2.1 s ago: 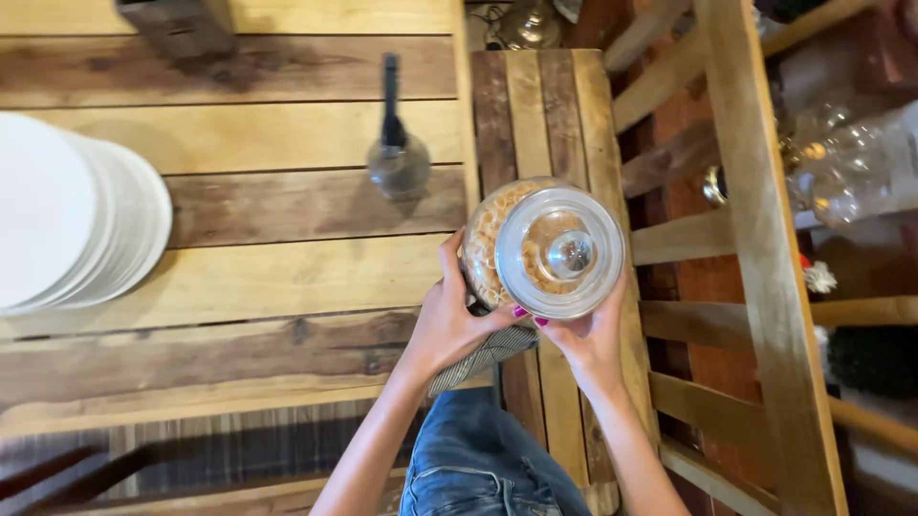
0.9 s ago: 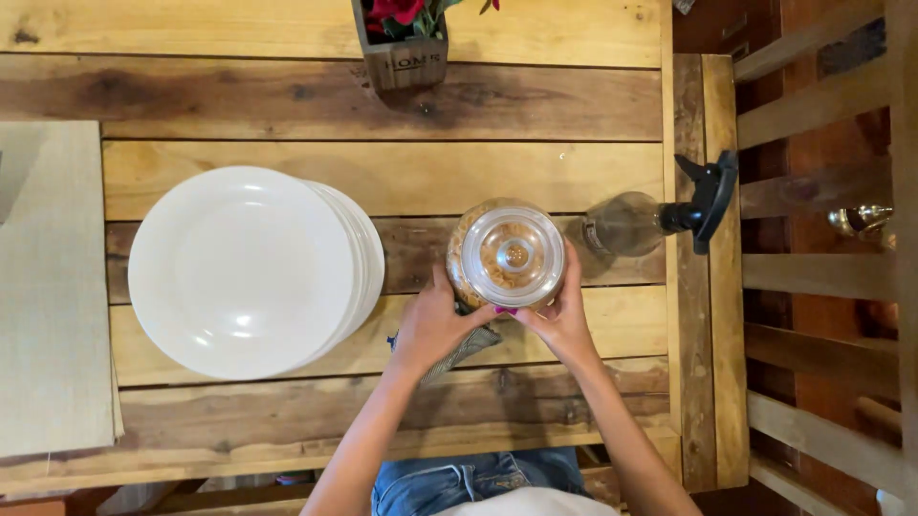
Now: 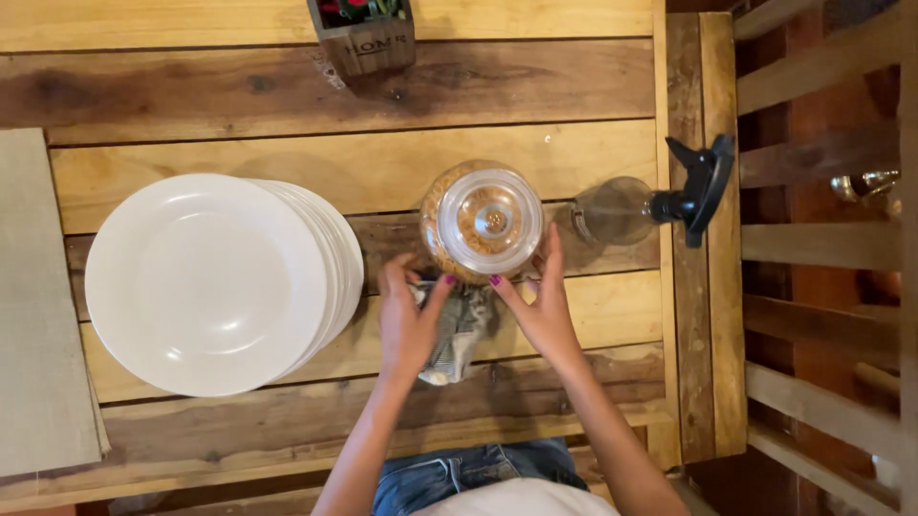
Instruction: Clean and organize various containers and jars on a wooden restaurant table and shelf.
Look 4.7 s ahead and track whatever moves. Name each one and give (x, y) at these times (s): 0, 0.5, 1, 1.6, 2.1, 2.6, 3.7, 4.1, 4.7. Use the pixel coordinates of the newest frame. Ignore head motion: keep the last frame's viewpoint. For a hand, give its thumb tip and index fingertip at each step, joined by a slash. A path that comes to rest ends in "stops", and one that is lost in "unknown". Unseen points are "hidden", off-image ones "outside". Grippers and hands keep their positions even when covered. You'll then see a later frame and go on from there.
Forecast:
grey, white and blue cloth: (453, 330) (479, 338) (567, 304) (608, 318) (589, 302) stops
spray bottle with black trigger: (641, 208) (641, 208) (641, 208) (641, 208) (641, 208) (654, 205) (546, 324) (508, 343) (475, 359)
left hand: (448, 280)/(410, 257) (470, 320)/(465, 299) (556, 346)/(563, 313) (621, 319)/(631, 297) (633, 245)/(630, 207) (663, 235)/(668, 142) (558, 334)/(526, 265) (512, 330)/(496, 276) (475, 334)/(459, 287)
right hand: (494, 283)/(555, 224) (496, 322)/(501, 296) (581, 327)/(593, 311) (642, 298)/(659, 268) (653, 231)/(691, 170) (632, 221)/(665, 144) (518, 334)/(537, 268) (481, 322)/(512, 280) (444, 329)/(464, 277)

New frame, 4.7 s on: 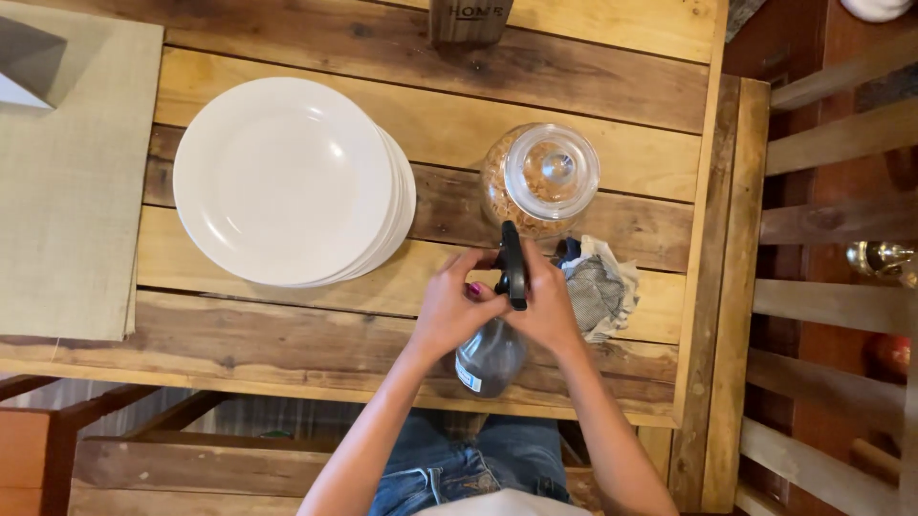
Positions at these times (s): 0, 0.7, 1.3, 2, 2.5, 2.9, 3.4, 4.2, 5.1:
lidded glass jar of snacks: (541, 178) (541, 178) (541, 178) (541, 178) (541, 178) (541, 178) (541, 178) (523, 172) (532, 173)
grey, white and blue cloth: (597, 288) (597, 288) (597, 288) (597, 288) (597, 288) (597, 288) (599, 289) (598, 191) (535, 213)
spray bottle with black trigger: (498, 324) (548, 336) (602, 313) (654, 249) (658, 220) (663, 199) stops
left hand: (502, 300)/(493, 258) (560, 315)/(553, 278) (600, 329)/(616, 257) (655, 266)/(667, 189) (657, 242)/(658, 168) (600, 259)/(589, 216) (575, 288)/(586, 260) (527, 217)/(509, 141) (515, 220)/(484, 119)
right hand: (477, 287)/(503, 245) (541, 298)/(571, 271) (575, 312)/(624, 271) (625, 249)/(676, 196) (636, 234)/(698, 169) (615, 268)/(654, 233) (592, 291)/(603, 259) (595, 192)/(630, 154) (528, 251)/(543, 215)

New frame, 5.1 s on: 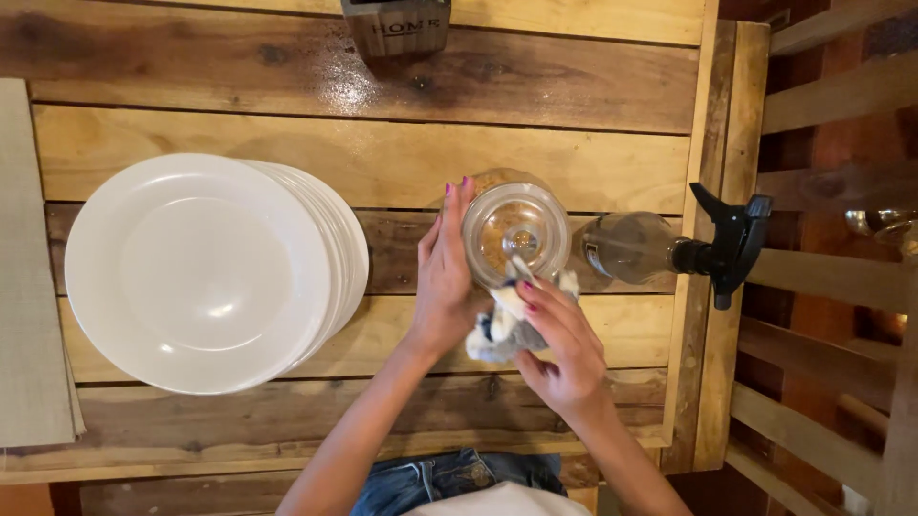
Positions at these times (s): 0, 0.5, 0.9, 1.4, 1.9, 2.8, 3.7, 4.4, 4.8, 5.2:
lidded glass jar of snacks: (511, 232) (506, 235) (518, 264) (490, 297) (495, 305) (494, 310) (504, 296) (503, 291) (505, 280) (509, 283)
grey, white and blue cloth: (516, 315) (536, 307) (567, 247) (561, 323) (496, 309) (488, 308) (534, 343) (543, 338) (560, 253) (553, 309)
left hand: (495, 283)/(450, 188) (516, 293)/(459, 190) (519, 320)/(505, 192) (443, 323)/(454, 248) (503, 355)/(469, 255) (500, 366)/(438, 238) (508, 337)/(445, 250) (505, 344)/(445, 255) (475, 351)/(437, 258) (517, 340)/(492, 229)
right hand: (512, 332)/(526, 305) (540, 316)/(541, 288) (570, 240)/(586, 198) (558, 302)/(566, 275) (493, 312)/(467, 279) (479, 307)/(458, 278) (522, 354)/(534, 329) (525, 341)/(543, 311) (567, 247)/(564, 224) (563, 301)/(570, 273)

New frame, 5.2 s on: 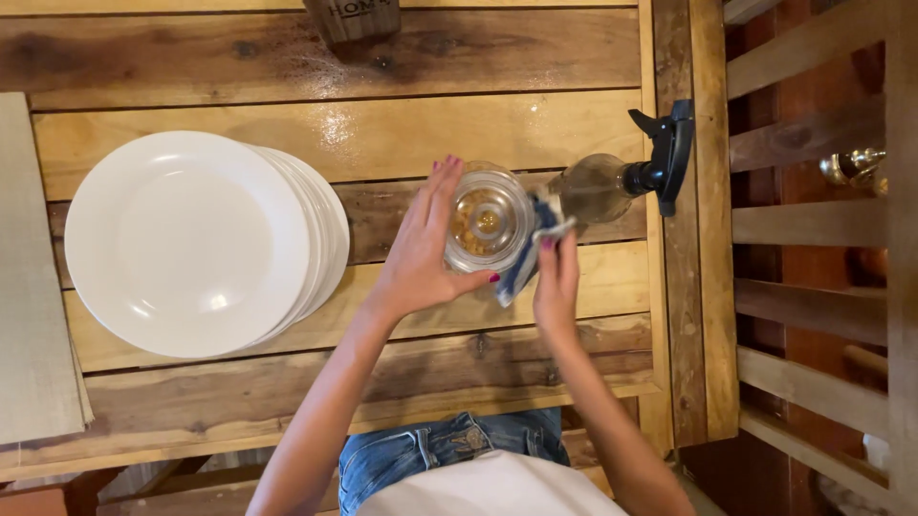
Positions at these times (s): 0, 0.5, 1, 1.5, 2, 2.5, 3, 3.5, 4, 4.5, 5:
lidded glass jar of snacks: (482, 219) (482, 215) (481, 215) (482, 211) (482, 210) (473, 219) (476, 221) (471, 224) (468, 232) (483, 243) (476, 227)
grey, white and blue cloth: (531, 249) (538, 206) (526, 253) (537, 215) (546, 223) (517, 241) (492, 180) (536, 195) (509, 194) (504, 213) (524, 209)
left hand: (494, 275)/(457, 162) (477, 282)/(431, 189) (490, 273)/(437, 175) (496, 269)/(436, 178) (494, 265)/(432, 169) (490, 277)/(462, 173) (495, 270)/(437, 168) (503, 296)/(422, 193) (471, 285)/(431, 162) (518, 307)/(463, 191) (476, 287)/(442, 158)
right hand: (543, 245)/(548, 219) (541, 221)/(547, 183) (521, 266)/(536, 237) (539, 215)/(543, 180) (547, 228)/(562, 194) (515, 255)/(526, 214) (496, 186)/(498, 164) (540, 191)/(544, 177) (505, 203)/(513, 186) (506, 222)/(501, 190) (520, 215)/(528, 196)

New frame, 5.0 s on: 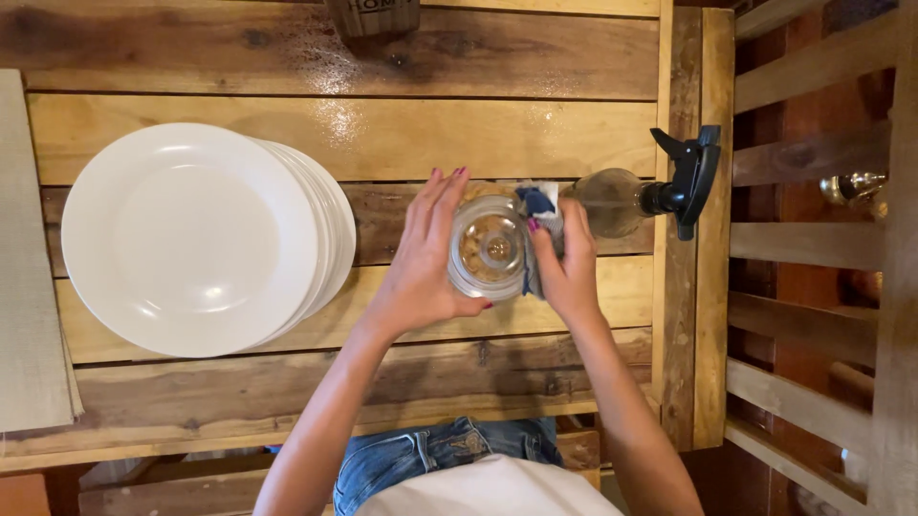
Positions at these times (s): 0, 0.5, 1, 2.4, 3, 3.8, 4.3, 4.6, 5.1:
lidded glass jar of snacks: (491, 242) (476, 245) (485, 244) (478, 245) (455, 248) (456, 249) (458, 250) (458, 242) (462, 250)
grey, white and blue cloth: (538, 224) (516, 194) (531, 220) (534, 230) (517, 206) (517, 241) (480, 202) (518, 250) (462, 207)
left hand: (487, 302)/(461, 172) (521, 294)/(447, 195) (497, 305)/(492, 187) (491, 267)/(494, 217) (503, 262)/(469, 225) (502, 267)/(484, 235) (502, 249)/(486, 222) (506, 253)/(496, 223) (514, 270)/(501, 242)
right hand: (534, 229)/(542, 210) (513, 196)/(516, 170) (526, 223)/(539, 205) (525, 223)/(538, 211) (521, 206)/(516, 191) (518, 265)/(512, 224) (497, 220)/(482, 194) (521, 269)/(523, 240) (480, 207)/(463, 201)

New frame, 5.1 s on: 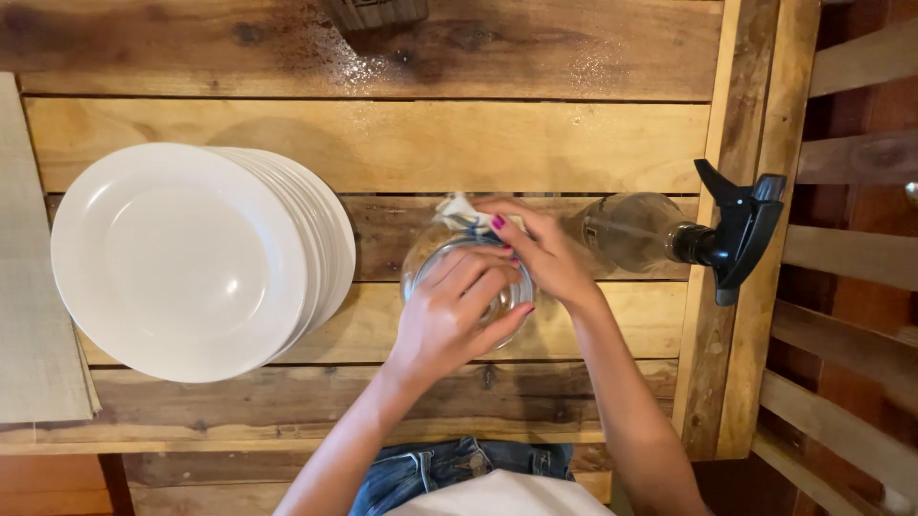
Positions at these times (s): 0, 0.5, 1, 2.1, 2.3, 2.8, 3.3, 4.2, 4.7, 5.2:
lidded glass jar of snacks: (468, 281) (485, 284) (491, 292) (489, 281) (481, 282) (475, 290) (472, 297) (464, 279) (468, 276) (457, 281)
grey, white and blue cloth: (475, 219) (573, 290) (527, 258) (552, 274) (513, 218) (505, 232) (488, 236) (489, 225) (511, 228) (529, 279)
left hand: (524, 306)/(512, 277) (529, 312)/(484, 240) (530, 323)/(508, 217) (526, 312)/(506, 248) (540, 306)/(518, 257) (518, 311)/(519, 288) (528, 311)/(516, 269) (508, 282)/(485, 253) (514, 281)/(506, 244) (487, 286)/(470, 258)
right hand: (495, 222)/(476, 211) (594, 303)/(578, 280) (530, 289)/(526, 272) (565, 275)/(557, 268) (537, 231)/(523, 214) (527, 257)/(506, 238) (524, 250)/(500, 234) (512, 231)/(500, 211) (520, 237)/(505, 212) (534, 278)/(529, 266)

